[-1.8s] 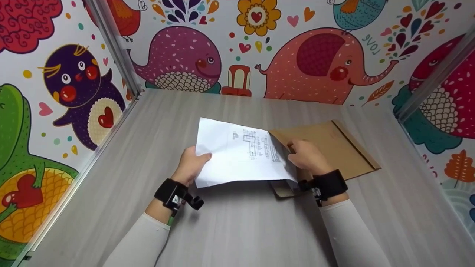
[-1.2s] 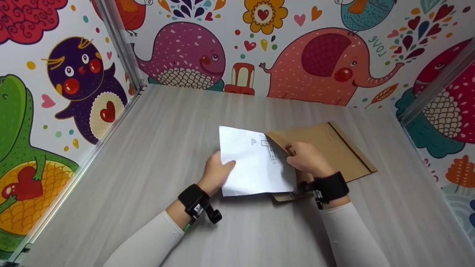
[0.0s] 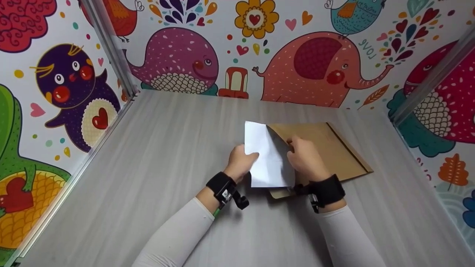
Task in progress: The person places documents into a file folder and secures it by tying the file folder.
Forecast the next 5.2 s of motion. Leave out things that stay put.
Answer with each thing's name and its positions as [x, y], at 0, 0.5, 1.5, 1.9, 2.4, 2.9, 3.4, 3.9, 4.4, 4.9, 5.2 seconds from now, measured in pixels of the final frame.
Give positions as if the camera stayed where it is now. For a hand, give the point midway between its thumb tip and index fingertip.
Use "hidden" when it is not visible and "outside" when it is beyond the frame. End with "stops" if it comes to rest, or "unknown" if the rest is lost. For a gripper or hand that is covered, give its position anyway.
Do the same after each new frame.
brown string-tie file folder: [319, 156] [310, 156] [307, 157] [307, 157] [307, 159] [306, 159] [307, 167] [310, 172] [310, 177] [309, 182] [308, 183]
left hand: [257, 155] [263, 163] [258, 156] [254, 155] [250, 160] [246, 158] [243, 155] [244, 155] [259, 161] [262, 168] [262, 172]
right hand: [289, 150] [283, 152] [279, 160] [273, 169] [272, 175] [270, 174] [266, 176] [267, 178] [275, 180] [274, 180] [282, 183]

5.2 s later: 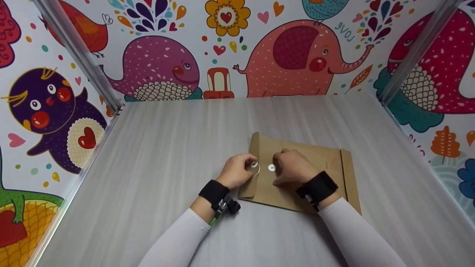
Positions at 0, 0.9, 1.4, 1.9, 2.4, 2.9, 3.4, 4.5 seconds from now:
right hand: [275, 178] [274, 180] [272, 179] [258, 182] [260, 189] [255, 184] [254, 185] [275, 194]

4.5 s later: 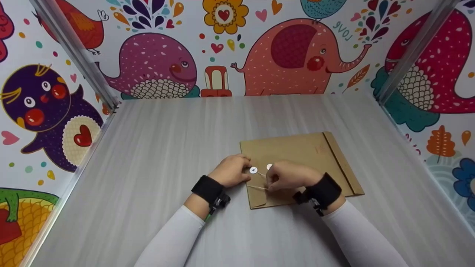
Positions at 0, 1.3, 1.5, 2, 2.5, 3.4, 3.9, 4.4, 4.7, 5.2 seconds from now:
left hand: [252, 175] [253, 179] [253, 179] [253, 179] [253, 179] [253, 180] [253, 180] [252, 179] [253, 179] [249, 162]
right hand: [272, 193] [299, 181] [299, 181] [296, 170] [290, 154] [259, 156] [260, 156] [262, 150] [259, 156] [259, 156]

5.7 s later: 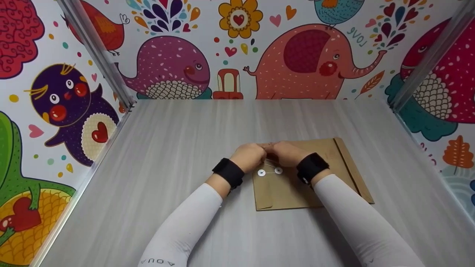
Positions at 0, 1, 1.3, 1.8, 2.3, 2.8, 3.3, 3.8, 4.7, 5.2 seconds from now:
left hand: [261, 164] [246, 174] [239, 173] [239, 169] [247, 190] [265, 189] [258, 191] [248, 189] stops
right hand: [265, 157] [269, 158] [269, 157] [269, 160] [269, 160] [268, 162] [268, 162] [269, 162] [268, 184] [268, 184]

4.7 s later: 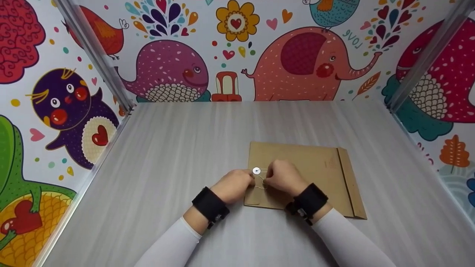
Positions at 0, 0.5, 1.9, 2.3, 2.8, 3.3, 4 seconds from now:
right hand: [266, 185] [266, 185] [289, 186] [292, 184] [296, 185] [291, 181] [280, 166]

